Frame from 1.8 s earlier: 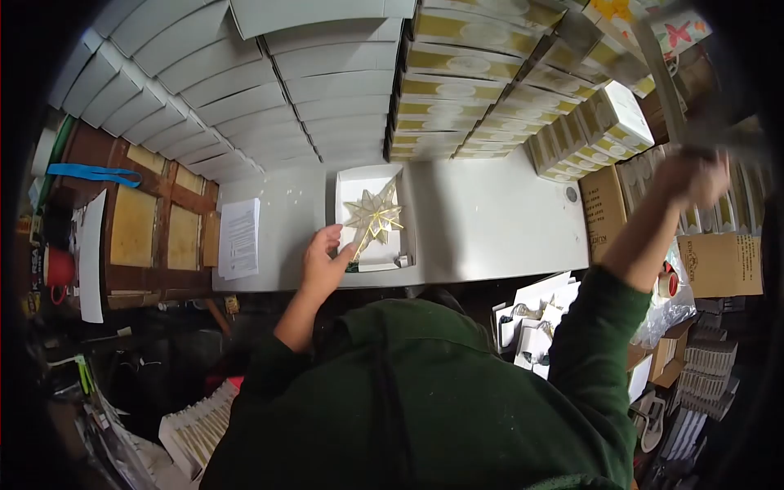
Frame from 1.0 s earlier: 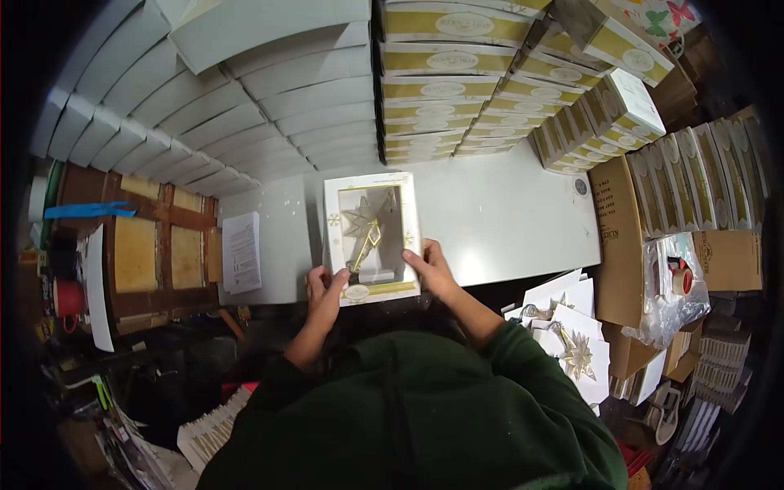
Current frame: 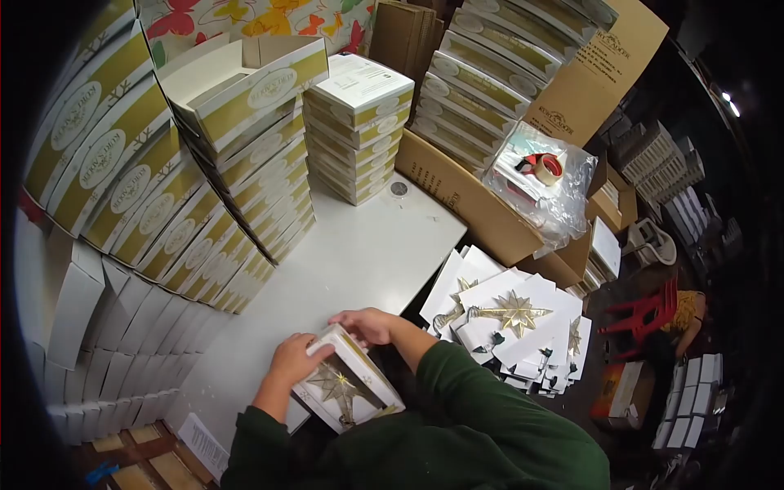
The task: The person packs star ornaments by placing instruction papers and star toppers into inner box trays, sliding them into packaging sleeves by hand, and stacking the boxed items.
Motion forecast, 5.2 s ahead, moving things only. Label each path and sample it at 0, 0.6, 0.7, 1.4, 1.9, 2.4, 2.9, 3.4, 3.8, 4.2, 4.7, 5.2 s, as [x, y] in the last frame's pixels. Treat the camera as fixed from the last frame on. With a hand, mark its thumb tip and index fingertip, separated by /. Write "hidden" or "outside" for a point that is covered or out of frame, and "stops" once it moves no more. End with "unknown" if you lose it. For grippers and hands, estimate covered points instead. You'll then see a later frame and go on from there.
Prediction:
white and gold window box lid: [347, 380] [339, 378] [332, 370] [388, 59] [364, 62] [368, 75] stops
white cardboard box tray: [347, 383] [339, 381] [332, 373] [386, 64] hidden hidden hidden hidden hidden hidden hidden hidden
gold star topper on white card: [337, 383] [334, 379] [327, 371] [388, 59] hidden hidden hidden hidden hidden hidden hidden hidden
white cardboard box tray: [59, 294] [59, 294] [59, 294] [59, 294] [59, 294] [89, 334] [269, 372] [270, 375] [269, 375] [271, 376] stops
printed instruction sheet: [205, 446] [205, 446] [205, 446] [205, 446] [205, 446] [205, 446] [205, 446] [192, 415] [269, 378] [267, 372] stops
left hand: [325, 355]/[311, 348] [314, 329]/[304, 339] [301, 321]/[303, 333] [266, 412]/[248, 404] [205, 432]/[175, 425] [151, 418]/[145, 403] [251, 433]/[235, 428] [221, 423]/[219, 417] [291, 396]/[293, 393] [285, 398]/[286, 394] [304, 397]/[278, 374] [307, 398]/[280, 374]
right hand: [339, 316]/[334, 325] [378, 392]/[384, 385] [376, 372]/[383, 354] [437, 68]/[432, 81] [385, 55]/[388, 75] [333, 300]/[332, 303] [306, 382]/[305, 375] [304, 390]/[307, 374] [310, 392]/[309, 375] [317, 394]/[315, 377] [434, 364]/[440, 347] [481, 331]/[486, 328]

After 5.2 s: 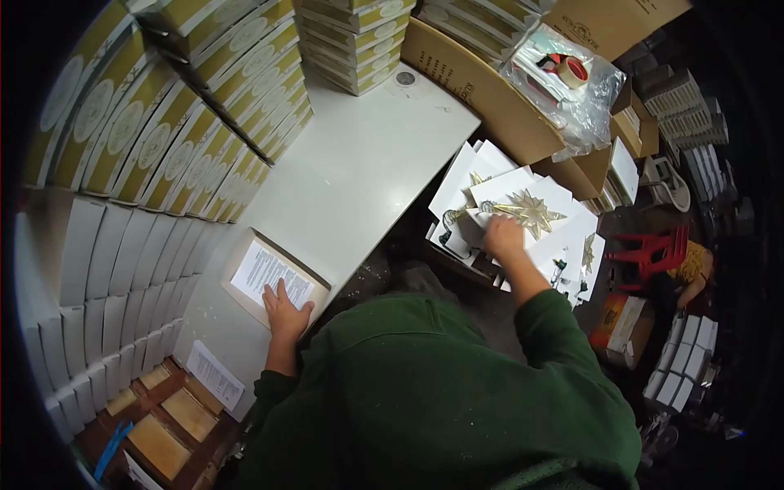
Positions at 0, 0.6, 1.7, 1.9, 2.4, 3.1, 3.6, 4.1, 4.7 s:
white cardboard box tray: [276, 284] hidden hidden [299, 320] [286, 306] [290, 302] [295, 322] [306, 318] [247, 316]
gold star topper on white card: [529, 213] [241, 271] [250, 287] [246, 286] [286, 300] [286, 300] [302, 313] [308, 321] hidden
left hand: [309, 305]/[280, 281] [221, 304]/[238, 279] [288, 333]/[246, 318] [288, 325]/[242, 322] [255, 307]/[233, 307] [253, 314]/[246, 309] [292, 317]/[269, 299] [280, 317]/[275, 311] [262, 330]/[258, 315]
right hand: [494, 231]/[500, 228] [329, 315]/[289, 316] [216, 244]/[230, 214] [229, 246]/[239, 215] [266, 256]/[254, 240] [277, 256]/[269, 240] [317, 276]/[304, 261] [311, 247]/[320, 240] [289, 280]/[276, 261]

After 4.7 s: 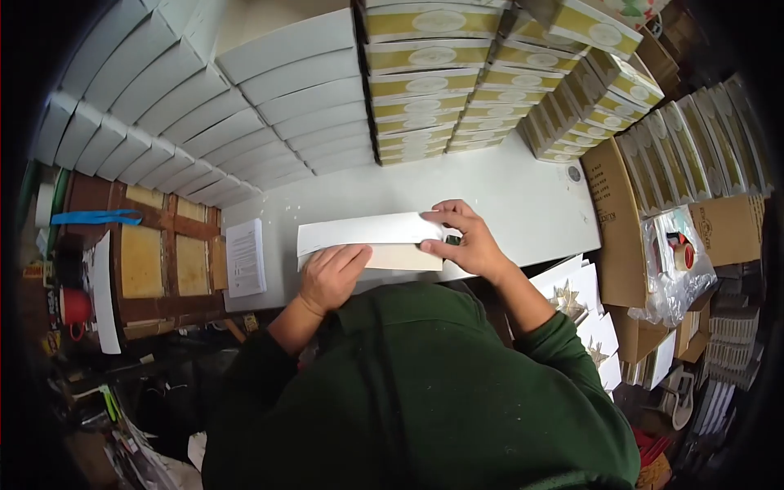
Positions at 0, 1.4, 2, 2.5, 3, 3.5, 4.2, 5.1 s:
white cardboard box tray: [371, 241] [384, 294] [381, 301] [391, 273] [400, 275] [405, 270] [380, 269] [400, 263]
gold star topper on white card: hidden [385, 297] [382, 303] [392, 280] [397, 281] [403, 280] [371, 260] hidden
left hand: [363, 262]/[372, 249] [423, 257]/[418, 254] [414, 270]/[414, 256] [396, 261]/[395, 246] [406, 258]/[410, 248] [415, 250]/[416, 241] [402, 247]/[406, 237] [403, 219]/[408, 221]
right hand: [424, 246]/[423, 223] [440, 245]/[425, 256] [420, 267]/[420, 270] [408, 237]/[412, 241] [414, 241]/[416, 243] [424, 239]/[424, 242] [420, 230]/[419, 231] [419, 216]/[419, 219]

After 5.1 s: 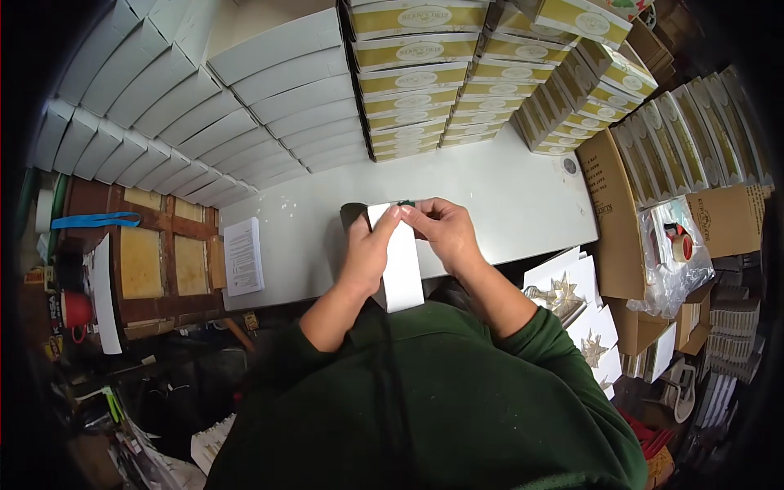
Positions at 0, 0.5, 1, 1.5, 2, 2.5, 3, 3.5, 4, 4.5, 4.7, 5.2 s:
white cardboard box tray: [392, 257] [396, 259] [363, 252] [341, 210] [354, 222] [350, 229] [358, 241] [381, 282] [393, 282] [422, 234] [554, 189] [622, 39]
gold star topper on white card: hidden hidden hidden [338, 215] [355, 218] [352, 221] [358, 230] [378, 276] [388, 280] [419, 228] [550, 186] [627, 27]
white and gold window box lid: [583, 18] [583, 18] [583, 18] [583, 18] [652, 76] [372, 221] [362, 236] [382, 281] [393, 281] [423, 231] [553, 187] [622, 34]
white cardboard box tray: [272, 34] [272, 34] [272, 34] [272, 34] [272, 34] [272, 34] [272, 34] [272, 34] [272, 34] [272, 34] [272, 34] [283, 6]
left hand: [394, 213]/[399, 215] [384, 219]/[394, 214] [329, 215]/[345, 209] [382, 247]/[375, 235] [397, 259]/[388, 235] [336, 266]/[340, 250] [334, 254]/[331, 251] [352, 253]/[353, 238] [394, 233]/[371, 235] [394, 179]/[396, 198] [408, 144]/[399, 121] [282, 26]/[279, 36]
right hand: [410, 210]/[411, 212] [406, 219]/[401, 216] [399, 215]/[397, 212] [543, 44]/outside unknown

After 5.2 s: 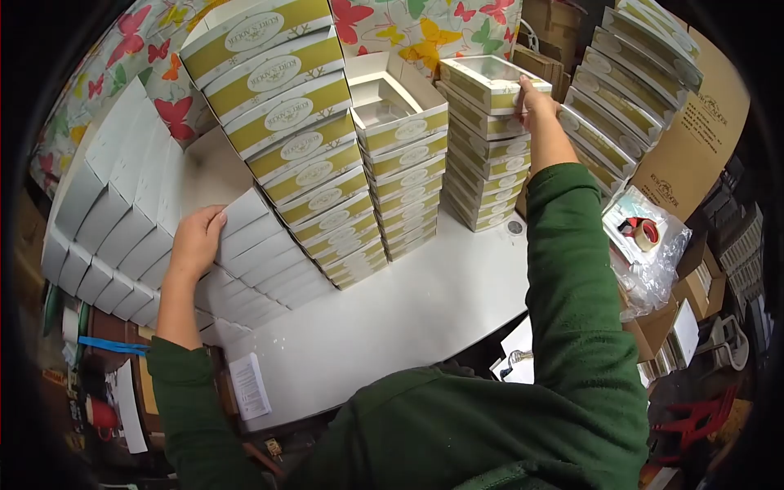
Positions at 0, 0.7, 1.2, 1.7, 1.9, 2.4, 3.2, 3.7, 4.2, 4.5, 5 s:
white cardboard box tray: [224, 184] [221, 192] [174, 158] [282, 352] [333, 355] [343, 352] [348, 348] [348, 349] stops
left hand: [221, 212]/[224, 216] [225, 199]/[223, 212] [136, 198]/[138, 190] [272, 374]/[273, 374] [355, 390]/[357, 385] [265, 397]/[254, 393] [264, 410]/[255, 402] [265, 412]/[260, 404] [253, 399]/[256, 401] [266, 404]/[266, 406] [272, 411]/[264, 402]
right hand: [521, 78]/[542, 108] [465, 335]/[465, 340] [446, 355]/[454, 352] [390, 367]/[399, 366] [360, 363]/[371, 363] [373, 368]/[382, 362] stops

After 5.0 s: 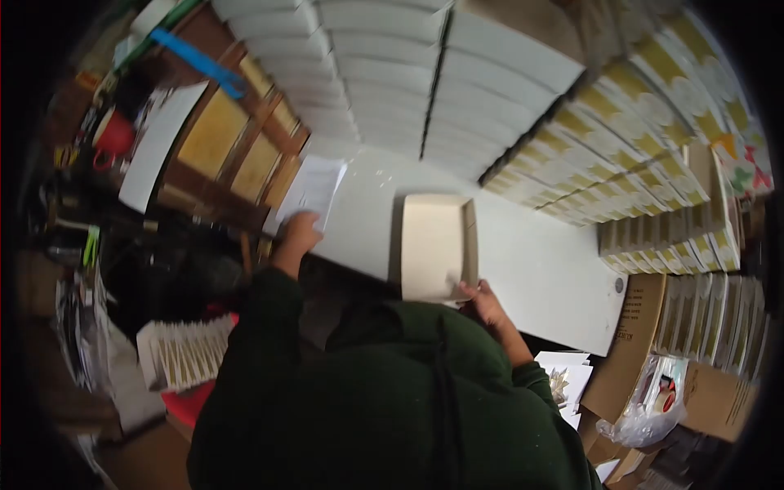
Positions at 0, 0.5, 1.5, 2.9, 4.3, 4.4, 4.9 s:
white cardboard box tray: [439, 247] [440, 244] [441, 246] [437, 243] [416, 214] stops
printed instruction sheet: [312, 191] [313, 189] [314, 190] [443, 236] [479, 234] hidden hidden
gold star topper on white card: [559, 385] [559, 385] [559, 385] [559, 385] [580, 294] [527, 254] [456, 247]
left hand: [317, 235]/[315, 219] [314, 228]/[315, 223] [318, 233]/[317, 222] [441, 278]/[443, 248] [503, 241]/[516, 255] [489, 232]/[499, 247] [428, 295]/[422, 253]
right hand: [462, 284]/[465, 286] [462, 279]/[465, 282] [463, 281]/[465, 283] [465, 284]/[464, 291] [563, 384]/[580, 345] [519, 359]/[521, 325] [493, 279]/[502, 279]

